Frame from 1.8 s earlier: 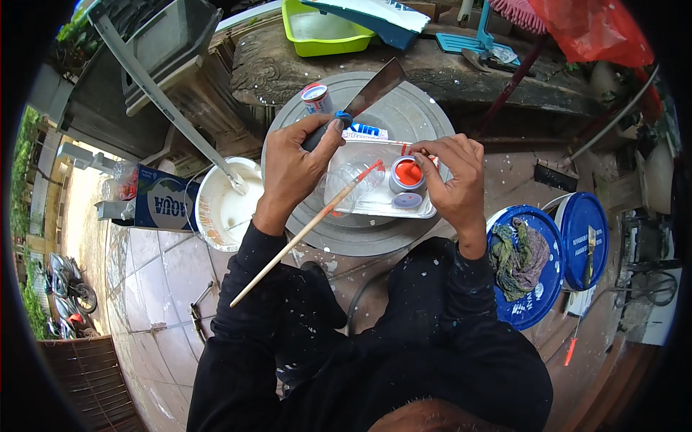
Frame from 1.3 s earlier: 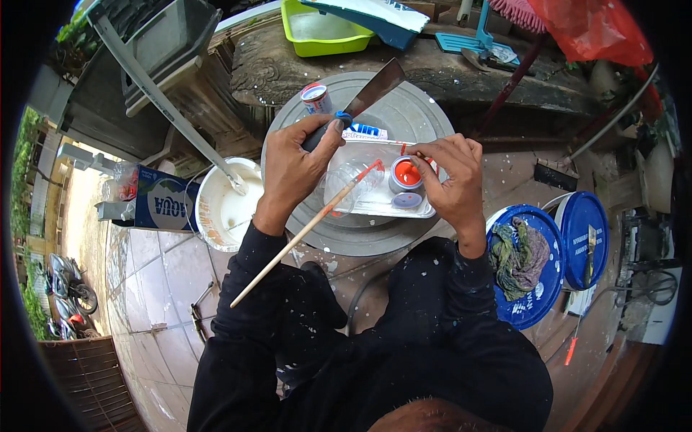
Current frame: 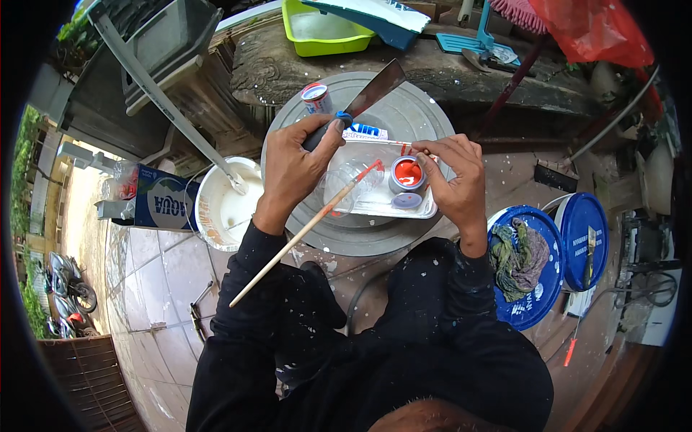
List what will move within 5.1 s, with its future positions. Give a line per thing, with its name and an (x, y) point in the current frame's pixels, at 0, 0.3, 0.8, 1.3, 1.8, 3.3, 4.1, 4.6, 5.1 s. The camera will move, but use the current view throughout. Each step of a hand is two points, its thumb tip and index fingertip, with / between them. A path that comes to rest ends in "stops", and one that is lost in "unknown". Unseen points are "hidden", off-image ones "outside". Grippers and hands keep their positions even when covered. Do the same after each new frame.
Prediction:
putty knife with blue and black handle: (355, 108) (354, 108) (320, 92) (179, 220) (207, 240) (262, 331) (256, 336) (211, 365) (68, 212)
paint-stained cleaver with black handle: (503, 53) (503, 53) (503, 53) (503, 53) (503, 53) (503, 53) (501, 58) (482, 47) outside
left hand: (336, 124)/(337, 126) (337, 125)/(338, 126) (305, 108)/(311, 110) (184, 237)/(201, 224) (215, 252)/(228, 250) (262, 332)/(275, 341) (260, 336)/(272, 344) (211, 360)/(223, 367) (67, 208)/(90, 222)
right hand: (421, 161)/(417, 150) (423, 161)/(419, 144) (430, 157)/(430, 137) (484, 217)/(507, 189) (432, 300)/(447, 270) (499, 73)/(503, 78) (497, 71)/(497, 75) (488, 84)/(484, 90) (444, 46)/(443, 99)

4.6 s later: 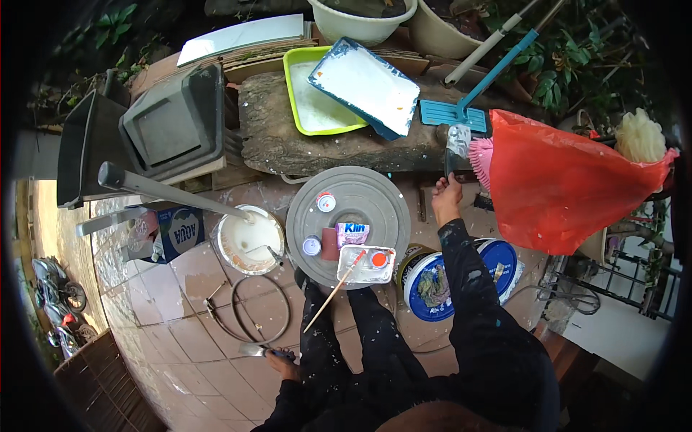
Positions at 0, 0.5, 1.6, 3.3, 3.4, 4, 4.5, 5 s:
putty knife with blue and black handle: (265, 351) (197, 329) (203, 413) (32, 240) (32, 235) (41, 140) (55, 110) (43, 136)
paint-stained cleaver with black handle: (456, 146) (355, 279) (220, 412) (51, 262) (52, 260) (42, 242) (31, 170) hidden
left hand: (265, 348)/(272, 350) (214, 334)/(229, 330) (220, 423)/(231, 421) (33, 243)/(30, 235) (33, 237)/(30, 227) (40, 146)/(39, 132) (56, 112)/(57, 100) (42, 135)/(48, 129)
right hand: (450, 172)/(445, 176) (392, 342)/(391, 342) outside/(285, 426) (69, 278)/(74, 285) (70, 277)/(75, 284) (59, 263)/(61, 269) (43, 196)/(46, 203) (33, 172)/(41, 175)

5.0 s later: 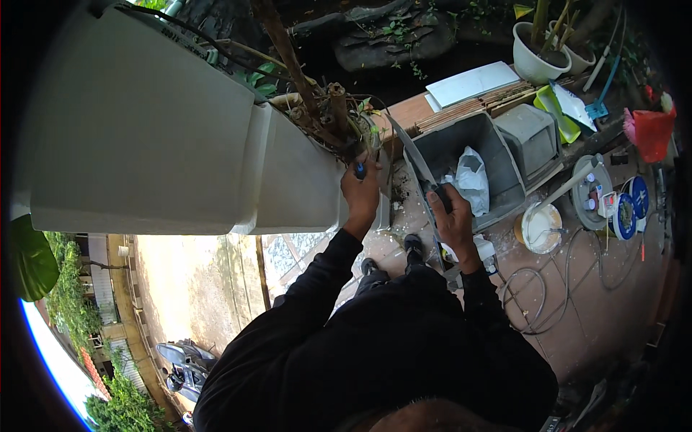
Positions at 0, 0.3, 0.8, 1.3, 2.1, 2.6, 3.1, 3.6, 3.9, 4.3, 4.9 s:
putty knife with blue and black handle: (360, 161) (360, 171) (364, 175) (382, 169) (387, 173) (394, 182) (385, 196) (381, 222) (363, 258) (348, 297) (379, 298)
paint-stained cleaver with black handle: (414, 158) (404, 165) (402, 155) (402, 143) (393, 140) (399, 138) (445, 59) (433, 194) (406, 246) (448, 240) (425, 289)
thin green-brown twig: hidden hidden hidden hidden hidden hidden hidden hidden hidden (376, 286) (407, 307)
left hand: (370, 157)/(370, 153) (373, 167)/(377, 173) (391, 170)/(392, 172) (398, 160)/(404, 160) (401, 160)/(404, 159) (390, 162)/(392, 160) (399, 192)/(406, 190) (401, 219)/(409, 221) (383, 264)/(385, 268) (368, 302)/(377, 303) (398, 305)/(406, 307)
right hand: (429, 195)/(436, 199) (431, 191)/(452, 188) (433, 175)/(456, 157) (433, 159)/(452, 137) (423, 150)/(435, 123) (433, 141)/(443, 119) (481, 80)/(493, 69) (456, 234)/(472, 227) (439, 278)/(451, 268) (457, 284)/(473, 284) (445, 324)/(460, 318)

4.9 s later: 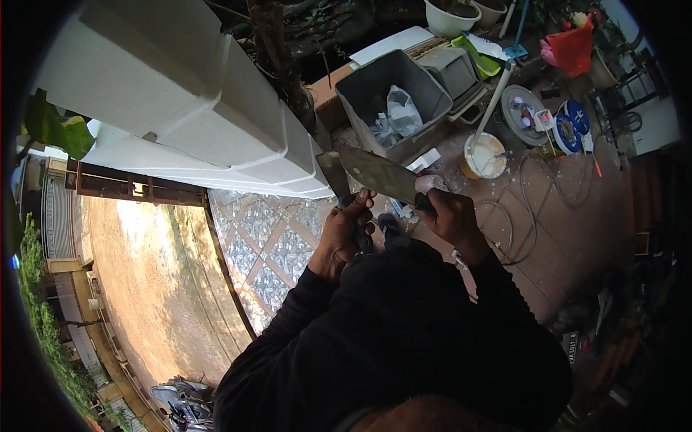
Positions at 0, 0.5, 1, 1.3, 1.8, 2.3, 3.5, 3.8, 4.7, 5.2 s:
putty knife with blue and black handle: (342, 191) (348, 199) (338, 210) (347, 210) (362, 209) (364, 210) (353, 202) (351, 202) (326, 194) (317, 205)
paint-stained cleaver with black handle: (384, 176) (411, 151) (372, 197) (421, 134) (399, 122) (375, 131) (346, 161) (346, 160) (391, 159) (382, 165)
thin green-brown twig: (372, 193) (374, 173) (370, 170) (373, 184) (388, 194) (386, 210) (380, 208) (378, 206) (357, 178) (348, 190)
left hand: (362, 193)/(371, 195) (363, 191)/(371, 195) (355, 202)/(367, 201) (359, 204)/(369, 203) (378, 203)/(392, 208) (379, 210)/(390, 221) (377, 205)/(380, 213) (375, 205)/(378, 212) (352, 194)/(356, 193) (344, 205)/(345, 207)
right hand: (416, 209)/(428, 196) (427, 192)/(440, 188) (415, 220)/(424, 208) (427, 177)/(427, 191) (400, 175)/(393, 177) (391, 187)/(384, 191) (378, 192)/(379, 185) (376, 193)/(380, 189) (426, 187)/(423, 199) (409, 185)/(420, 189)

